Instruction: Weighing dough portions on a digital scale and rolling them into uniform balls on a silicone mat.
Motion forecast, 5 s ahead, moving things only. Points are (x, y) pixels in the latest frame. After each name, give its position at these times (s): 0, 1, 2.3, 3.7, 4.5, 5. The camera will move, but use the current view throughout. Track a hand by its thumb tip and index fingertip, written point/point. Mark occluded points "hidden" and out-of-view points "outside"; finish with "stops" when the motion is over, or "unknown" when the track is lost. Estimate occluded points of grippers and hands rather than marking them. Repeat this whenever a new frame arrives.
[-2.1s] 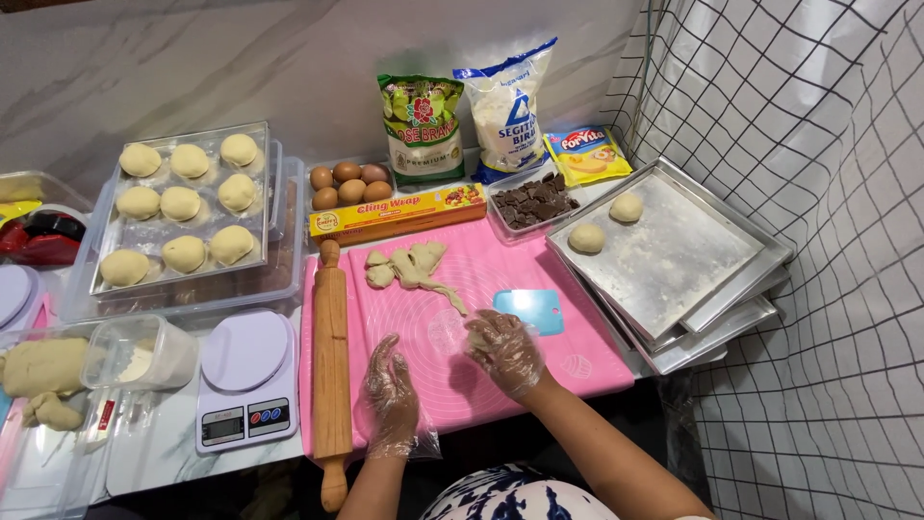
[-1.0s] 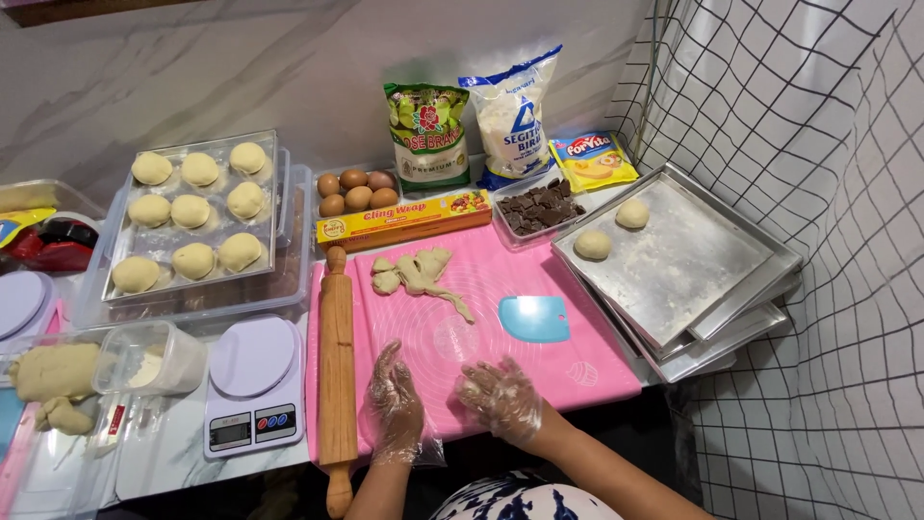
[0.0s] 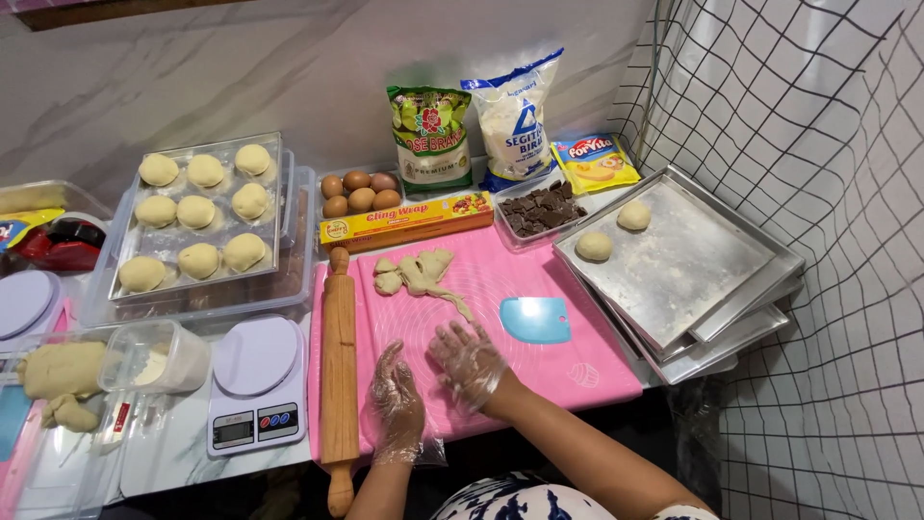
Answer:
left hand: (401, 366)/(395, 346) (401, 365)/(392, 343) (485, 408)/(470, 373) (460, 375)/(463, 368) (461, 378)/(460, 358) (458, 378)/(461, 359)
right hand: (429, 393)/(429, 357) (424, 380)/(421, 334) (473, 387)/(507, 320) (476, 368)/(476, 329) (472, 381)/(467, 356) (471, 382)/(466, 354)

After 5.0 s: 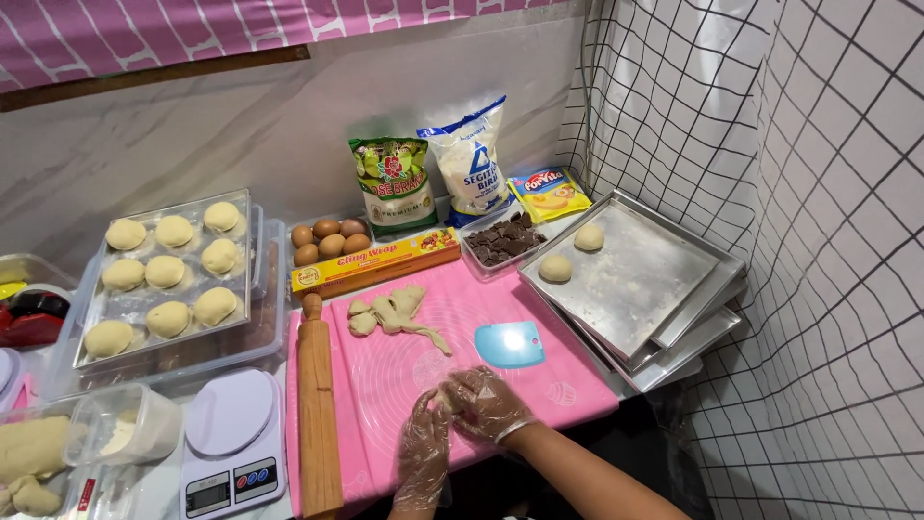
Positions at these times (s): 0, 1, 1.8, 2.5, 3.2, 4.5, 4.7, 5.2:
round dough ball: (446, 400) (441, 401) (439, 402) (437, 401) (436, 401) hidden hidden (493, 362)
left hand: (436, 412)/(438, 392) (450, 413)/(431, 390) (445, 415)/(436, 390) (444, 415)/(436, 391) (441, 416)/(433, 390) (416, 410)/(402, 391) stops
right hand: (449, 414)/(442, 386) (449, 414)/(440, 384) (440, 414)/(436, 393) (442, 416)/(434, 379) (438, 419)/(431, 378) (437, 414)/(438, 403) (437, 419)/(438, 406) (496, 346)/(486, 348)

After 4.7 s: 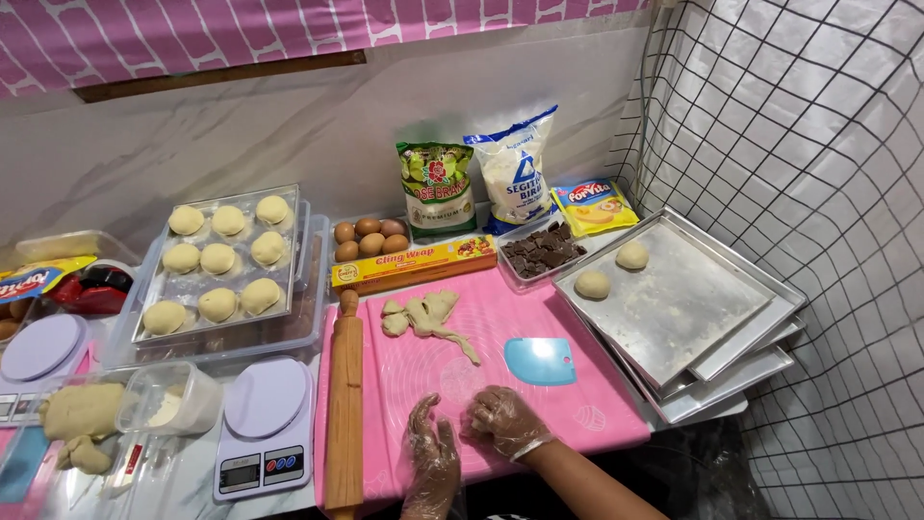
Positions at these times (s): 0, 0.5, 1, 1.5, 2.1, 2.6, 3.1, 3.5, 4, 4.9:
round dough ball: hidden (526, 376) (486, 390) hidden hidden (477, 414) (477, 414) (477, 414) (477, 414) hidden
long strip of dough: (452, 337) (452, 337) (452, 337) (452, 337) (452, 337) (443, 331) (445, 332) (435, 319) stops
left hand: (442, 417)/(432, 395) (440, 417)/(434, 397) (440, 419)/(430, 395) (440, 418)/(427, 390) (437, 419)/(410, 386) stops
right hand: (464, 427)/(467, 414) (530, 360)/(519, 360) (476, 364)/(470, 337) (481, 407)/(484, 369) (460, 428)/(454, 396) (465, 341)/(473, 348) (465, 347)/(469, 349) (444, 301)/(440, 301) (487, 308)/(467, 282) (476, 401)/(471, 364)

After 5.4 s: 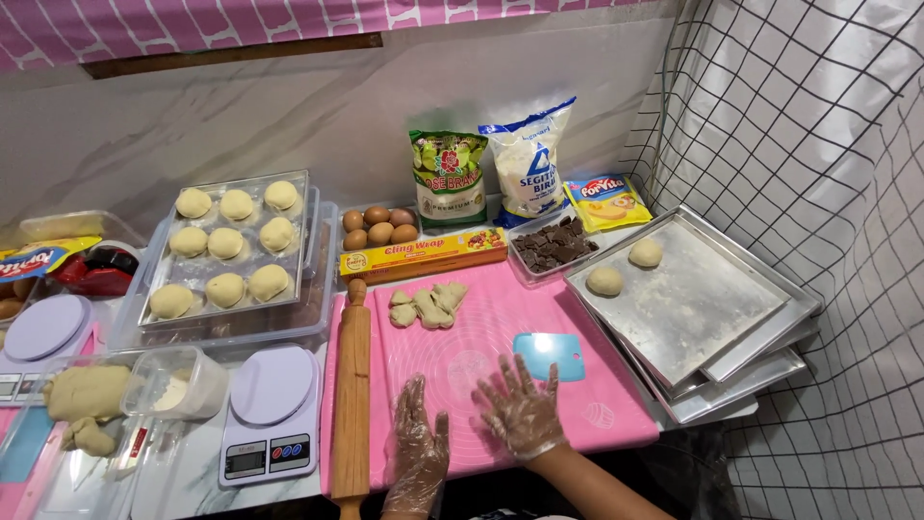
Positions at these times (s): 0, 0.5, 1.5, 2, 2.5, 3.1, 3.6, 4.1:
right hand: (473, 415)/(478, 371) (444, 436)/(442, 391) (454, 372)/(473, 323) (491, 387)/(502, 344) (454, 434)/(452, 388) (433, 422)/(428, 378) (457, 365)/(473, 320) (470, 410)/(481, 361)

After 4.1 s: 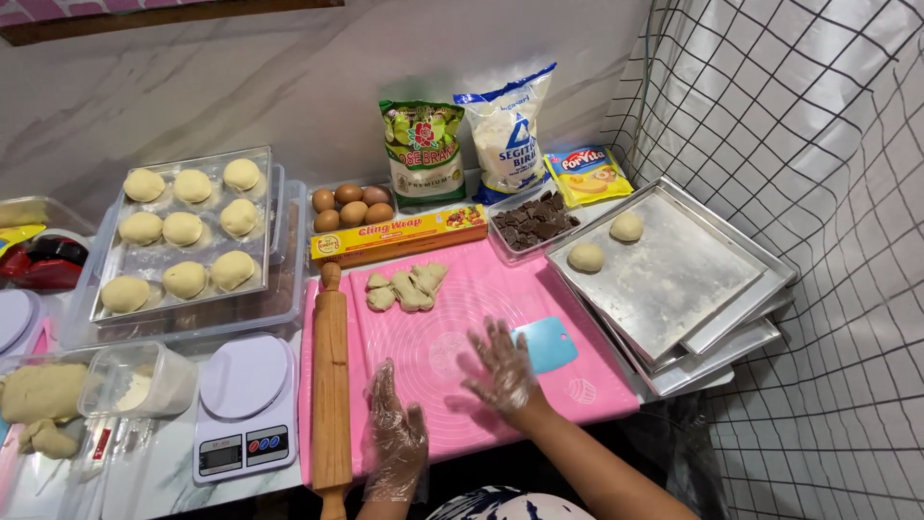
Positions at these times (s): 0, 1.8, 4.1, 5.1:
left hand: (414, 403)/(383, 369) (419, 405)/(387, 370) (533, 487)/(534, 477) (443, 420)/(433, 392)
right hand: (451, 394)/(460, 344) (425, 413)/(414, 385) (545, 340)/(575, 302) (482, 358)/(487, 317)

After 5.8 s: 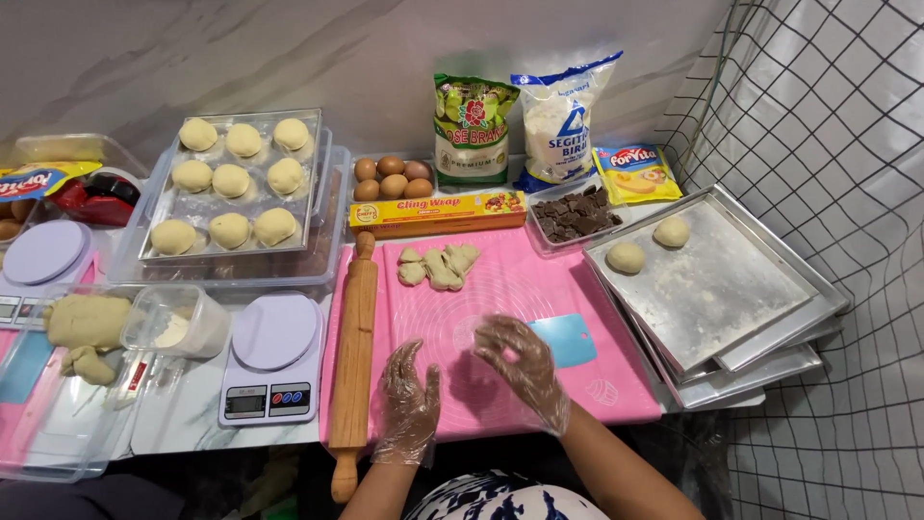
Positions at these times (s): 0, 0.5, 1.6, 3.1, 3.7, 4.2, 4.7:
round dough ball: (474, 341) (469, 322) hidden hidden hidden (467, 342) hidden
right hand: (478, 348)/(477, 330) (456, 293)/(470, 252) (453, 360)/(449, 329) (461, 328)/(451, 299) (429, 358)/(432, 316) (449, 316)/(435, 284) (429, 334)/(435, 292)

